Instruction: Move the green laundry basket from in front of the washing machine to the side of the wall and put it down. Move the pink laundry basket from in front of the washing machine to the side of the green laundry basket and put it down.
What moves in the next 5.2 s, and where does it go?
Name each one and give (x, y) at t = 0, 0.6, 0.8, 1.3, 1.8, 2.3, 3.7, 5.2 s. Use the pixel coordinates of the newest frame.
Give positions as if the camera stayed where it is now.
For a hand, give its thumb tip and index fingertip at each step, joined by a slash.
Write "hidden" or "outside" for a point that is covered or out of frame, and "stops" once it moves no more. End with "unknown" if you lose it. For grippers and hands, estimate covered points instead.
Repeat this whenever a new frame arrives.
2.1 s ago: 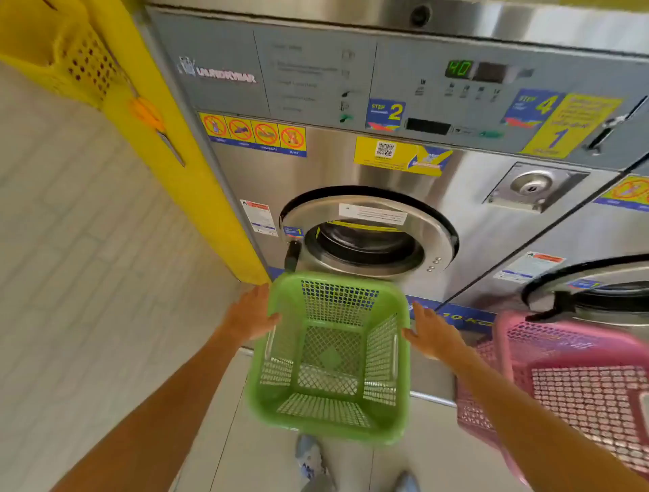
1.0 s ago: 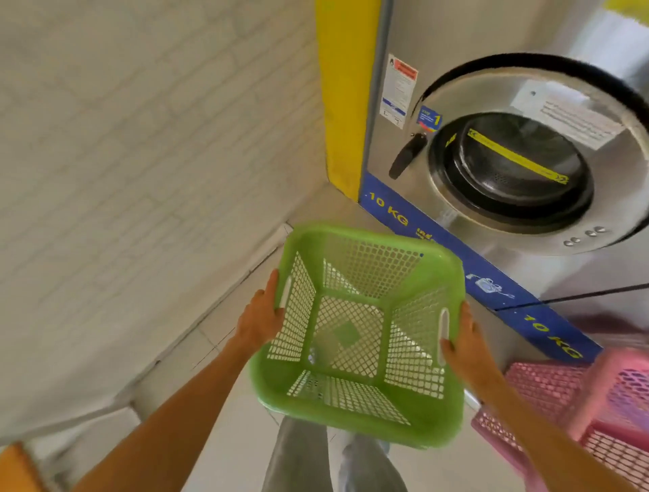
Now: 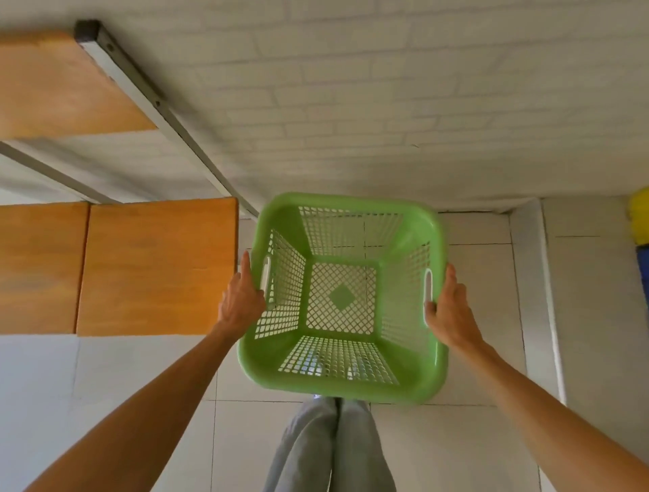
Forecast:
green plastic laundry basket: (345, 296) (333, 267) (331, 267) (333, 261) stops
left hand: (257, 293)/(248, 250) (264, 275)/(252, 239) (262, 280)/(248, 244) (271, 296)/(253, 255) (287, 359)/(263, 299) outside/(529, 471) outside outside
right hand: (429, 304)/(450, 261) (405, 268)/(418, 234) (402, 268)/(414, 235) (386, 275)/(409, 246) (405, 340)/(426, 329) outside outside outside

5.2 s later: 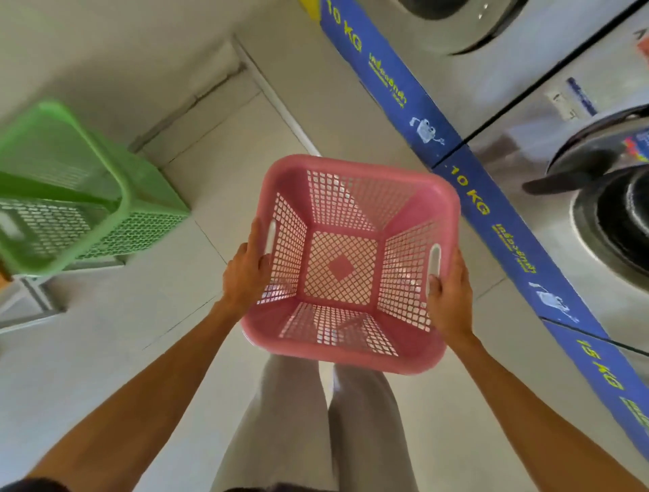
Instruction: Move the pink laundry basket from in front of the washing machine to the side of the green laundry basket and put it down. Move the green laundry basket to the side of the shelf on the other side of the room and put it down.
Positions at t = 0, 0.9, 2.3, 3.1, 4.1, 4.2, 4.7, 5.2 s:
green plastic laundry basket: (76, 198) (76, 198) (76, 198) (76, 198) (74, 194) (76, 194) (46, 188) outside
pink plastic laundry basket: (350, 264) (191, 165) (207, 114) (224, 104) stops
left hand: (267, 252)/(254, 218) (75, 203)/(38, 172) (137, 141)/(108, 124) (30, 179)/outside (2, 236)/outside (4, 236)/outside outside outside
right hand: (434, 277)/(457, 246) (222, 105)/(225, 69) (228, 62)/(221, 36) (89, 110)/(80, 88) (86, 169)/(69, 132) (93, 169)/(73, 131) (66, 136)/(33, 96) outside

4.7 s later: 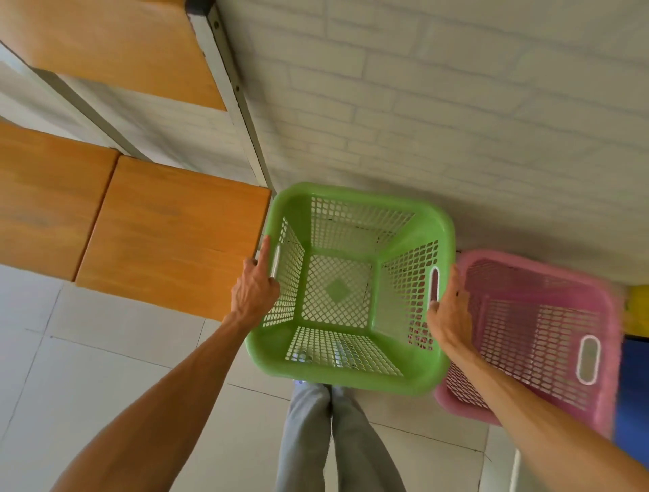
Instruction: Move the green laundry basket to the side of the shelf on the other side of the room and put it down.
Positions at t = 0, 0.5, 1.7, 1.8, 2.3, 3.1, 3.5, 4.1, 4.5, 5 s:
green plastic laundry basket: (350, 289) (322, 362) outside outside outside outside outside outside outside outside
left hand: (269, 279)/(266, 235) (41, 423)/outside unknown
right hand: (434, 306)/(456, 265) (563, 290)/(606, 169) unknown

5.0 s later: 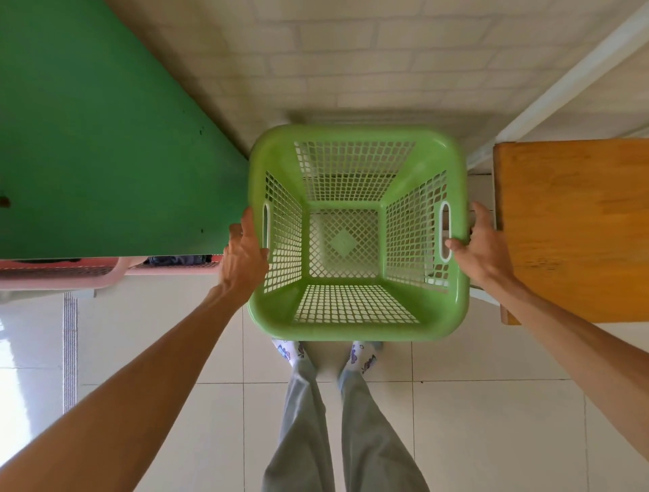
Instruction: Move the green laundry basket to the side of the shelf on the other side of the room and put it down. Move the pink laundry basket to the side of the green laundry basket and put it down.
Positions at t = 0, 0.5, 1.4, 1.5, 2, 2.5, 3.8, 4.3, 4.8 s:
green plastic laundry basket: (357, 233) (355, 229) (354, 219) stops
left hand: (262, 251)/(249, 206) (271, 251)/(254, 203) (418, 416)/(324, 197) outside/(483, 240) unknown
right hand: (445, 241)/(466, 205) (441, 237)/(459, 208) outside outside unknown

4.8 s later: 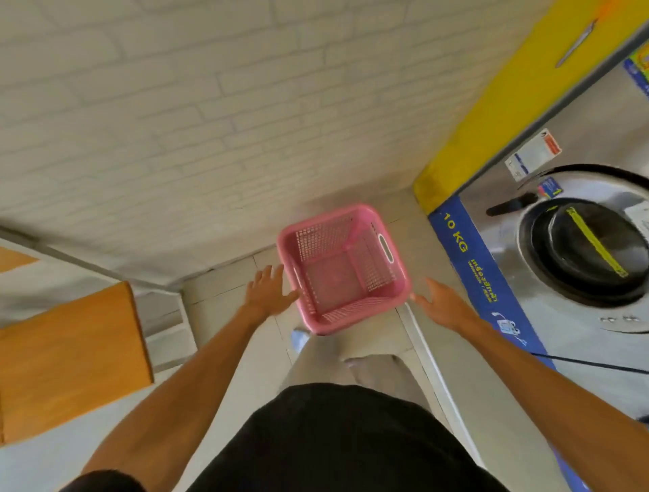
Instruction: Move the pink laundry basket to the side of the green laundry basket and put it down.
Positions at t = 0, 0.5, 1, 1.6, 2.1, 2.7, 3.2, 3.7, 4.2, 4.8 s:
pink plastic laundry basket: (343, 269) (343, 269) (345, 270) (331, 280) (183, 412) outside outside outside outside outside
left hand: (301, 290)/(281, 263) (320, 282)/(299, 268) (307, 281)/(289, 257) (274, 307)/(225, 289) outside outside unknown
right hand: (416, 299)/(423, 290) (387, 254)/(396, 244) (389, 251)/(389, 235) (376, 220)/(370, 192) (179, 307)/(142, 265) outside outside outside outside outside

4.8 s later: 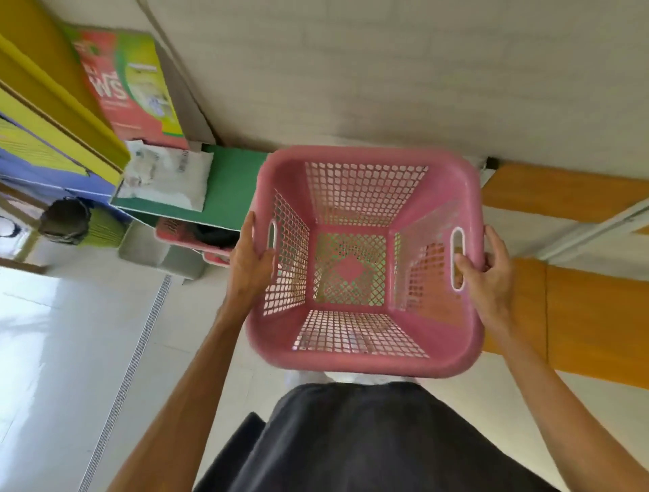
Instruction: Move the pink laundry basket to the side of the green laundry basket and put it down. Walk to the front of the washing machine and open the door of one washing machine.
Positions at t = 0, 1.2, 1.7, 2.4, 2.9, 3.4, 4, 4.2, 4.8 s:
pink plastic laundry basket: (365, 262) (360, 279) (359, 282) (353, 282) (359, 272) stops
left hand: (269, 250)/(251, 212) (294, 244)/(288, 224) (305, 255)/(296, 236) (305, 247)/(296, 232) (323, 248)/(321, 218) (394, 219)/(408, 177) (586, 370)/outside outside outside
right hand: (455, 255)/(476, 224) (408, 266)/(418, 263) (398, 272)/(407, 270) (393, 269)/(403, 262) (397, 241)/(412, 240) (510, 278)/(541, 283) outside outside outside

